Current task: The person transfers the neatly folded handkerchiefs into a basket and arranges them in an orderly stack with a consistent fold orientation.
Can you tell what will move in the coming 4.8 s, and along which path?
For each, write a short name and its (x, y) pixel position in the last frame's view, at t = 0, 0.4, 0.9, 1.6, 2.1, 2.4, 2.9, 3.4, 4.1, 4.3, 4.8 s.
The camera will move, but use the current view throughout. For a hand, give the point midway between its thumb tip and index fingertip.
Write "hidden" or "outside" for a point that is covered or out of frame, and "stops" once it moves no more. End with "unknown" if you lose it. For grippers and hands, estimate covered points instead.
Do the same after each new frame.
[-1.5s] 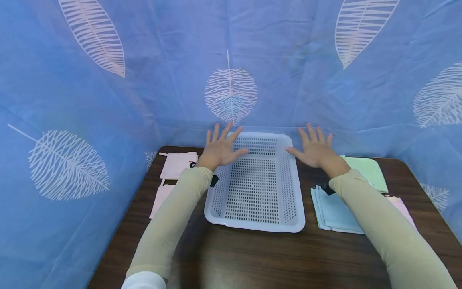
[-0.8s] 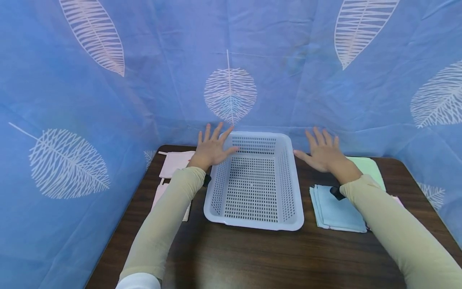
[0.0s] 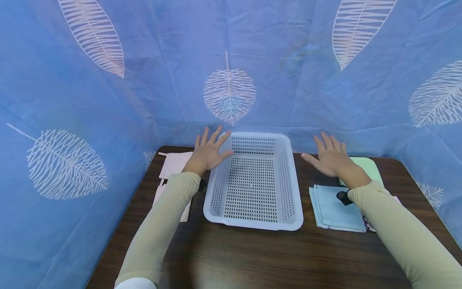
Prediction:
left hand: (237, 140) (234, 142) (230, 145) (228, 151) (225, 155) stops

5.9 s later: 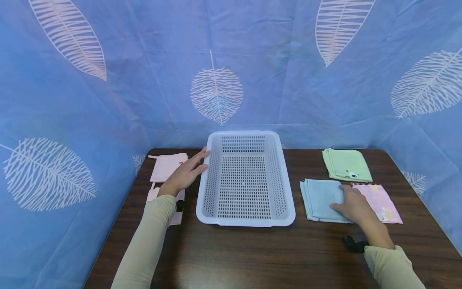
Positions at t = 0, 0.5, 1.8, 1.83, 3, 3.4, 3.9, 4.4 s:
light blue folded handkerchief: (326, 201) (324, 199) (319, 194) (319, 194) (323, 184) (324, 178) (324, 171) (324, 165)
right hand: (344, 197) (344, 198) (337, 189) (337, 188) (339, 177) (339, 172) (341, 165) (341, 159)

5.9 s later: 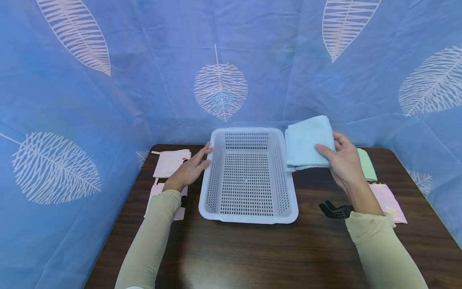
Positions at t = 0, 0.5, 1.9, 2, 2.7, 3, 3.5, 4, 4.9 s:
light blue folded handkerchief: (310, 144) (299, 139) (274, 139) (272, 139) (261, 139) (258, 139) (253, 138) (247, 138) (245, 144)
right hand: (325, 137) (315, 132) (292, 135) (291, 134) (278, 134) (276, 134) (270, 132) (265, 133) (262, 140)

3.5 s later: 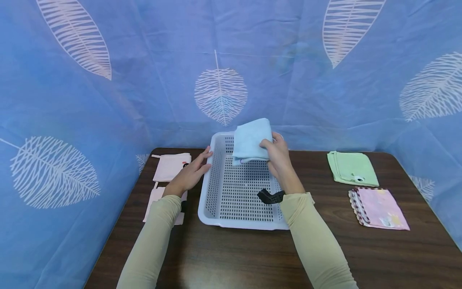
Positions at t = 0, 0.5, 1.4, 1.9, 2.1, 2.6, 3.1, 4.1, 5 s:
light blue folded handkerchief: (253, 142) (247, 143) (245, 149) (243, 152) (244, 153) (245, 159) (248, 164) (247, 167) (248, 169)
right hand: (270, 137) (265, 138) (262, 145) (256, 148) (255, 149) (256, 154) (262, 160) (264, 164) (251, 161)

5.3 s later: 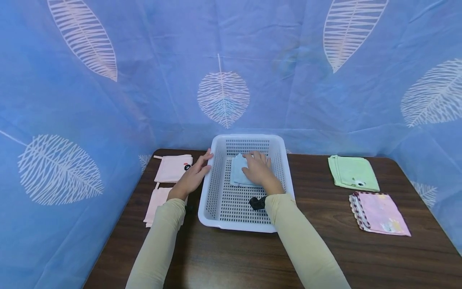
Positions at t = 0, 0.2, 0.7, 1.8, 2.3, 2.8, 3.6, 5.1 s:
right hand: (248, 161) (247, 158) (249, 151) (262, 143) (261, 142) unknown

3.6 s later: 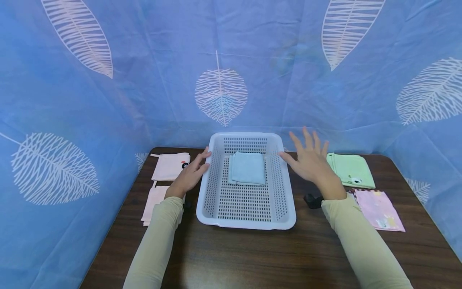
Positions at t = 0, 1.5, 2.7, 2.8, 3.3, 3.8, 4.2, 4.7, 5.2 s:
right hand: (291, 142) (329, 154) (353, 169) (355, 171) (364, 179) (374, 185) (376, 191) (385, 198) (383, 202)

